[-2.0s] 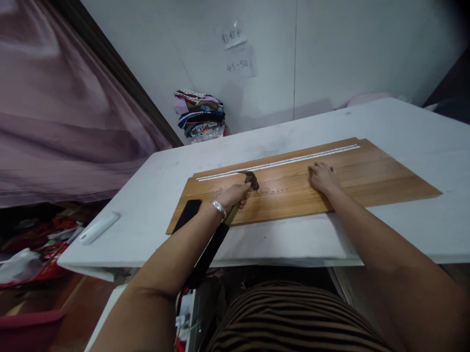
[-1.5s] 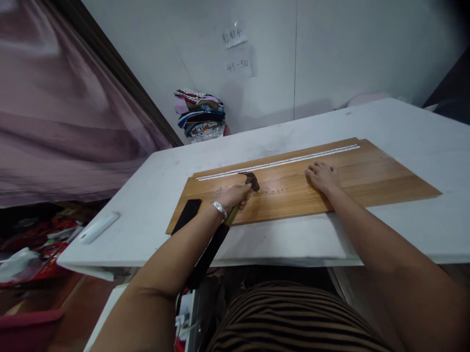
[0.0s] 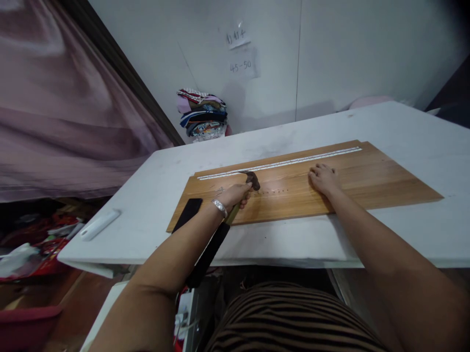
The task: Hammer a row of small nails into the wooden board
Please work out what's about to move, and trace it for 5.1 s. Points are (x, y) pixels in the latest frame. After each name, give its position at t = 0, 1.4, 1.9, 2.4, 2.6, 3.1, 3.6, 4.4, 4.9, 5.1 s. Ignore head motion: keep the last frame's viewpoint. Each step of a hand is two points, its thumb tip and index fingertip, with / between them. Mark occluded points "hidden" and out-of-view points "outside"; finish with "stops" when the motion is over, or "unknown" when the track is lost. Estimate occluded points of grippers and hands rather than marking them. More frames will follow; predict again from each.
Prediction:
claw hammer with yellow and black handle: (231, 217) (232, 217) (256, 202) (294, 196) (293, 199) (303, 201) stops
left hand: (252, 183)/(253, 192) (252, 178)/(253, 189) (255, 152)/(263, 170) (271, 167)/(271, 174) (241, 175)/(243, 181) (250, 179)/(247, 173) (248, 177)/(249, 177) stops
right hand: (311, 172)/(307, 177) (311, 173)/(307, 175) (276, 169)/(278, 163) (268, 180)/(268, 174) (268, 186)/(268, 179) (277, 191)/(273, 189) stops

